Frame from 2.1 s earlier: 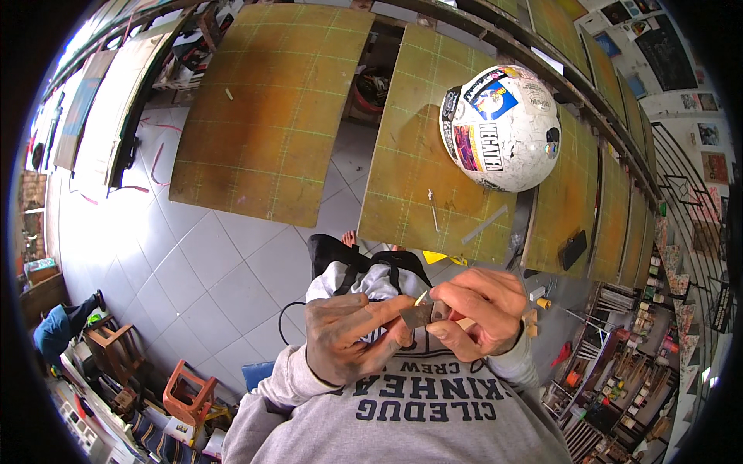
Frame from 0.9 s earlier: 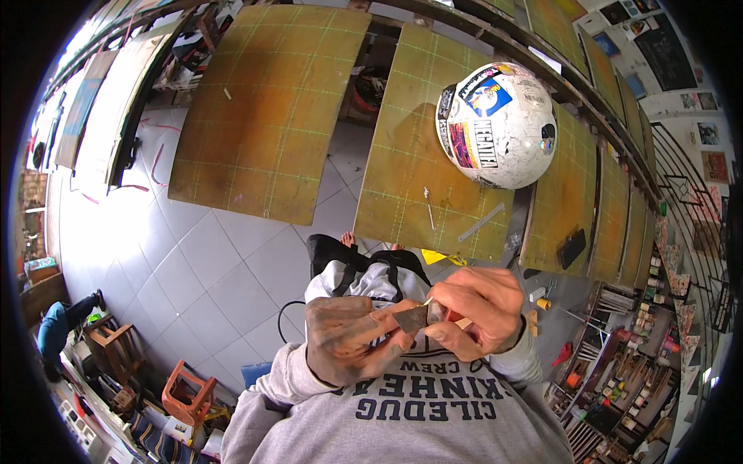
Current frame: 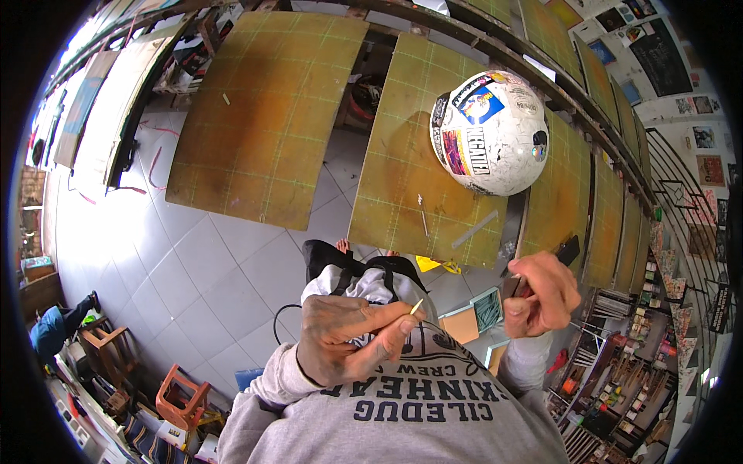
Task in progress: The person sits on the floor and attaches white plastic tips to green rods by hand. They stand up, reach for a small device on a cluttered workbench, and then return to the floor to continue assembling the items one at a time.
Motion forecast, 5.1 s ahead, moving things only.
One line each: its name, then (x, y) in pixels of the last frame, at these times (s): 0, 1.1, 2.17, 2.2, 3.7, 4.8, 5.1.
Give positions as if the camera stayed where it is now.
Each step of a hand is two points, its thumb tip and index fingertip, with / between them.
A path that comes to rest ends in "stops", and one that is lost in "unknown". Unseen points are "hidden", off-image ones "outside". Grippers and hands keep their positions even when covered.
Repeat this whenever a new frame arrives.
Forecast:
thin wooden stick: (416, 307) (429, 311) hidden hidden hidden hidden outside
red utility knife: (519, 287) (475, 318) (437, 336) (439, 337) (416, 407) hidden hidden
left hand: (405, 326)/(414, 311) (405, 326)/(410, 320) (398, 222)/(384, 213) (404, 217)/(388, 206) (470, 342)/(464, 335) outside outside
right hand: (503, 302)/(516, 263) (478, 340)/(475, 282) (450, 331)/(438, 318) (449, 335)/(437, 323) (418, 409)/(417, 404) outside outside

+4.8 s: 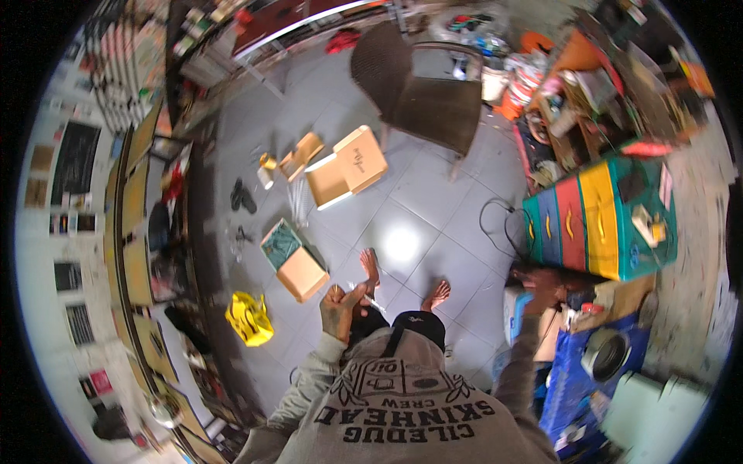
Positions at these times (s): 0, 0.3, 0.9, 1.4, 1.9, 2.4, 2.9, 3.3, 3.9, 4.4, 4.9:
thin wooden stick: hidden (329, 261) (233, 108) (211, 87) (199, 76) hidden hidden hidden hidden hidden hidden
large empty green-edged cardboard box: (346, 168) (346, 168) (346, 168) (346, 168) (346, 168) (346, 168) (346, 168) (346, 168) (335, 166) (320, 184) (298, 194)
left hand: (358, 288)/(337, 300) (323, 246)/(306, 260) (228, 148)/(226, 152) (213, 89)/(213, 92) (188, 81)/(188, 85) (164, 135)/(153, 130) (160, 141)/(152, 128) (160, 129)/(155, 120) (248, 174)/(252, 175) (253, 183)/(257, 183) (251, 182)/(254, 181)
right hand: (540, 266)/(535, 263) (321, 243)/(318, 232) (236, 99)/(236, 100) (227, 83)/(228, 85) (199, 74)/(201, 75) (210, 102)/(209, 103) (194, 155)/(192, 160) (227, 170)/(225, 174) (327, 186)/(329, 188) (317, 201)/(319, 202) (297, 162)/(299, 161)

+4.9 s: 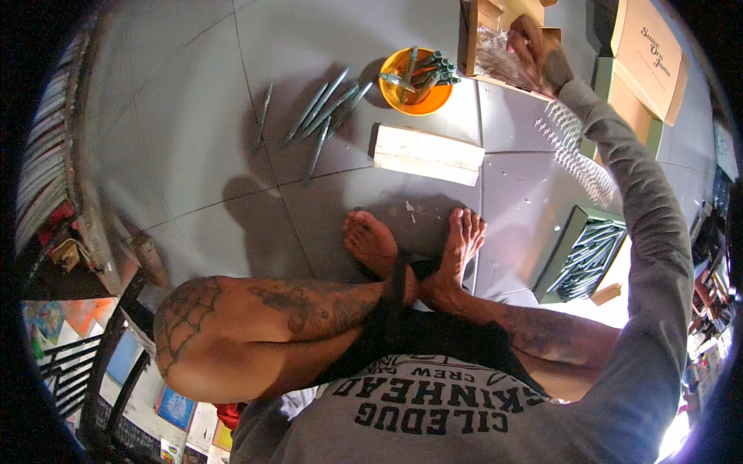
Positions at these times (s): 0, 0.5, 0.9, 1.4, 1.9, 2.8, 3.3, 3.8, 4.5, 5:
thin wooden stick: hidden hidden hidden (530, 311) (431, 273) hidden hidden hidden hidden hidden
small cardboard box of white plastic tips: (506, 46) (509, 75) (517, 124) (532, 144) stops
white rectangular block: (428, 155) (428, 155) (428, 155) (428, 155) (428, 155) (428, 155) (428, 155) (397, 154) (389, 174) (394, 171)
green rod: hidden hidden hidden hidden hidden hidden hidden (566, 365) (426, 182) (406, 183)
small bunch of green rods: (326, 113) (322, 114) (335, 105) (322, 132) stops
left hand: (360, 226)/(347, 211) (305, 101)/(262, 74) (345, 124)/(326, 88) (109, 404)/(72, 220) (271, 139)/(270, 131) (125, 145)/(146, 132) (463, 164)/(449, 142) (406, 170)/(397, 156) (394, 161)/(400, 161) (363, 153)/(370, 148)
right hand: (514, 38)/(515, 33) (496, 100)/(504, 97) (505, 158)/(511, 155) (539, 330)/(531, 305) (426, 287)/(427, 276) (538, 315)/(535, 300) (560, 273)/(560, 278) (560, 320)/(566, 311) (437, 150)/(461, 144) (435, 149)/(450, 147)

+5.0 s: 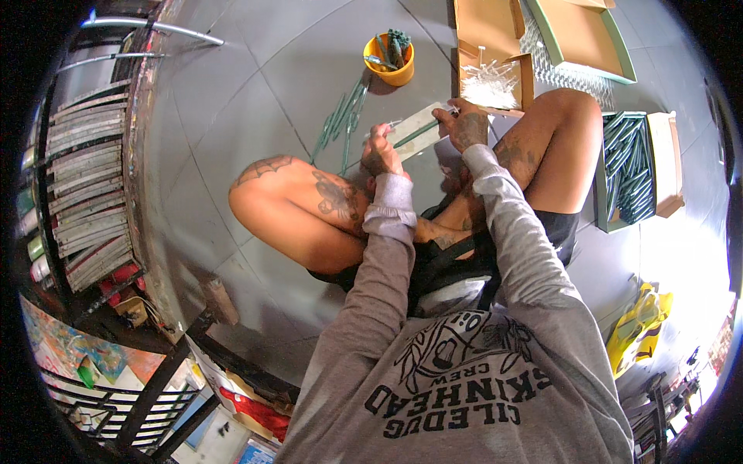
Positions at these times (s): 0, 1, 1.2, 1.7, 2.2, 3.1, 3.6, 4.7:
thin wooden stick: hidden (464, 119) (463, 117) (489, 125) (490, 200) (508, 200) (483, 204) (482, 211)
thin white plastic stem with ornamental tip: (391, 125) (424, 156) (425, 156) (419, 150) (443, 179) (362, 223) (362, 235) (387, 230)
green rod: (417, 132) (424, 130) (424, 129) (432, 128) stops
left hand: (379, 126)/(386, 126) (432, 154)/(425, 158) (435, 157)/(429, 161) (421, 147)/(416, 151) (436, 179)/(437, 166) (409, 214)/(393, 200) (414, 221)/(395, 215) (429, 220)/(424, 224)
right hand: (437, 112)/(450, 109) (444, 112)/(449, 119) (445, 112)/(450, 120) (467, 143)/(476, 136) (461, 190)/(457, 190) (538, 200)/(525, 184) (514, 193)/(497, 179) (510, 204)/(501, 171)

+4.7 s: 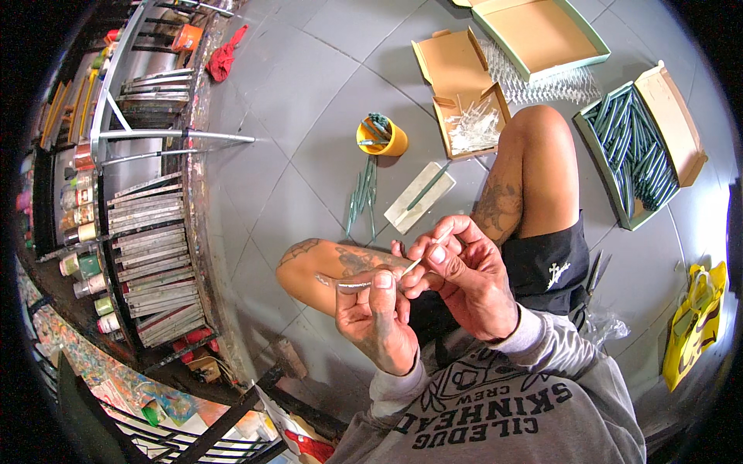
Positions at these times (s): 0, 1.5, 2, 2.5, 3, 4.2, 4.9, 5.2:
thin wooden stick: (420, 260) (424, 292) stops
thin white plastic stem with ornamental tip: (352, 284) (337, 317) (336, 320) (335, 322) (337, 324) (337, 327) stops
left hand: (378, 274)/(383, 277) (365, 288)/(356, 294) (364, 291)/(353, 297) (365, 293)/(353, 297) (364, 297)/(350, 302) stops
right hand: (440, 250)/(437, 223) (409, 302)/(406, 288) (407, 304)/(403, 289) (405, 310)/(401, 291) (404, 310)/(401, 291) (404, 309)/(402, 293) (404, 305)/(403, 291) (404, 303)/(403, 291)

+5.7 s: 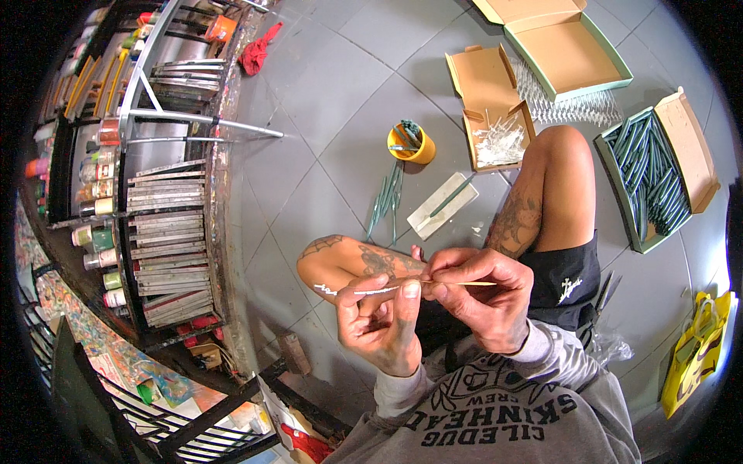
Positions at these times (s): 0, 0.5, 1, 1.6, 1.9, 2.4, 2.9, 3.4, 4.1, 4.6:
thin wooden stick: (460, 283) (460, 284) (458, 285) (453, 289) (458, 282) (440, 289) (421, 296) (425, 295) (447, 292) (448, 286)
thin white plastic stem with ornamental tip: (367, 292) (369, 290) (370, 291) (376, 289) (381, 286) (363, 274) (351, 306) (352, 309) (356, 305) (360, 303)
left hand: (411, 288)/(375, 279) (412, 296)/(366, 253) (413, 296)/(371, 258) (424, 292)/(372, 253) (426, 288)/(374, 254) (390, 281)/(358, 246) (392, 298)/(356, 273) (397, 299)/(347, 273) (396, 295)/(346, 268) (393, 294)/(351, 267)
right hand: (438, 296)/(443, 285) (442, 300)/(440, 288) (443, 301)/(442, 288) (479, 286)/(463, 281) (467, 292)/(457, 276) (466, 303)/(446, 283) (436, 316)/(434, 294) (438, 311)/(431, 293) (438, 302)/(431, 285) (434, 298)/(428, 282)

